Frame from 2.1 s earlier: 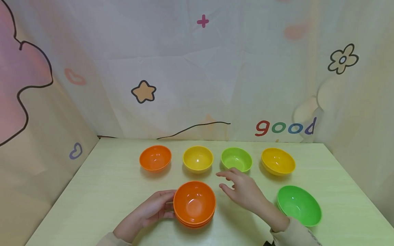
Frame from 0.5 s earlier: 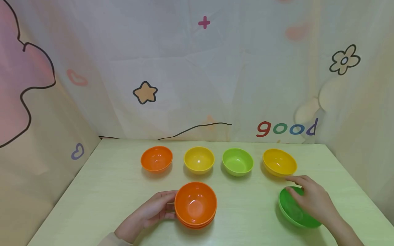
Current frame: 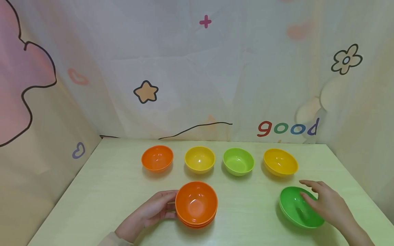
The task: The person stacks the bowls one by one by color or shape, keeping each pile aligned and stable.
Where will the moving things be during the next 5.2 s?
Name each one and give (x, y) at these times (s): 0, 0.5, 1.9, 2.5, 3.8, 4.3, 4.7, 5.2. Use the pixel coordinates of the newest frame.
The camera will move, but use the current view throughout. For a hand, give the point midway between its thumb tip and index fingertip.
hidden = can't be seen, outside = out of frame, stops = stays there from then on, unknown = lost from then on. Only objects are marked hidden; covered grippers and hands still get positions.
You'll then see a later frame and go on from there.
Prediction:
green plastic bowl: (302, 208) (302, 208) (302, 208) (301, 208) (294, 201) (283, 195) (269, 190) (256, 184)
right hand: (295, 184) (299, 189) (302, 191) (303, 191) (296, 185) (286, 181) (273, 176) (261, 170)

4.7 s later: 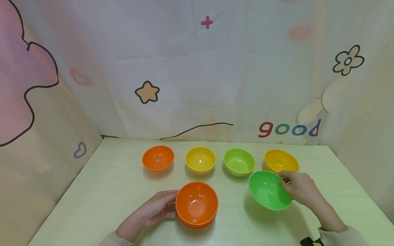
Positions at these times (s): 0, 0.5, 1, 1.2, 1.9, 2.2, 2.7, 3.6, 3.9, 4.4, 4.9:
green plastic bowl: (270, 191) (257, 185) (245, 179) (239, 177) (217, 180) (211, 182) (202, 191) (197, 198) stops
right hand: (274, 177) (262, 171) (251, 164) (245, 162) (224, 162) (219, 164) (210, 170) (204, 175) stops

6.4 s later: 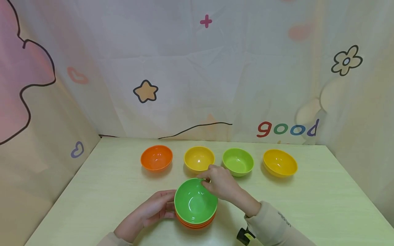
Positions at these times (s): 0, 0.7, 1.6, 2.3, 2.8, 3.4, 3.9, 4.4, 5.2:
right hand: (200, 178) (200, 179) (200, 178) (202, 174) (208, 172) (209, 179) (209, 183) stops

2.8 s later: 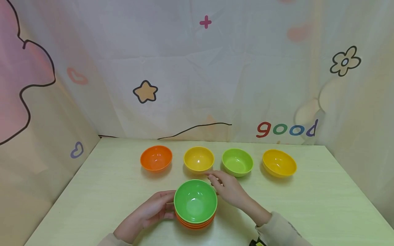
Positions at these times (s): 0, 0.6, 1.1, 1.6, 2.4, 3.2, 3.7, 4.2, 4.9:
left hand: (185, 190) (185, 190) (185, 190) (185, 190) (185, 190) (175, 185) (151, 172) (141, 161) (144, 152)
right hand: (207, 172) (209, 179) (209, 183) (209, 186) stops

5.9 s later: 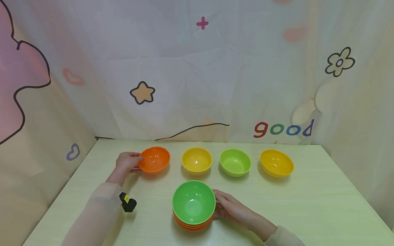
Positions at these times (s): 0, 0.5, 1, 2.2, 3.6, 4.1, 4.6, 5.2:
orange plastic bowl: (154, 160) (154, 160) (153, 160) (154, 161) (168, 164) (178, 173) (188, 183) (192, 192)
left hand: (146, 155) (148, 155) (147, 156) (146, 156) (162, 153) (173, 158) (183, 166) (186, 173)

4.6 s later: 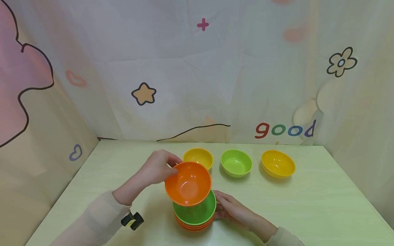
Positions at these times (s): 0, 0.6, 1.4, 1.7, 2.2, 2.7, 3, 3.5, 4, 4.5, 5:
orange plastic bowl: (188, 184) (192, 193) (193, 197) stops
left hand: (184, 167) (187, 173) (188, 178) stops

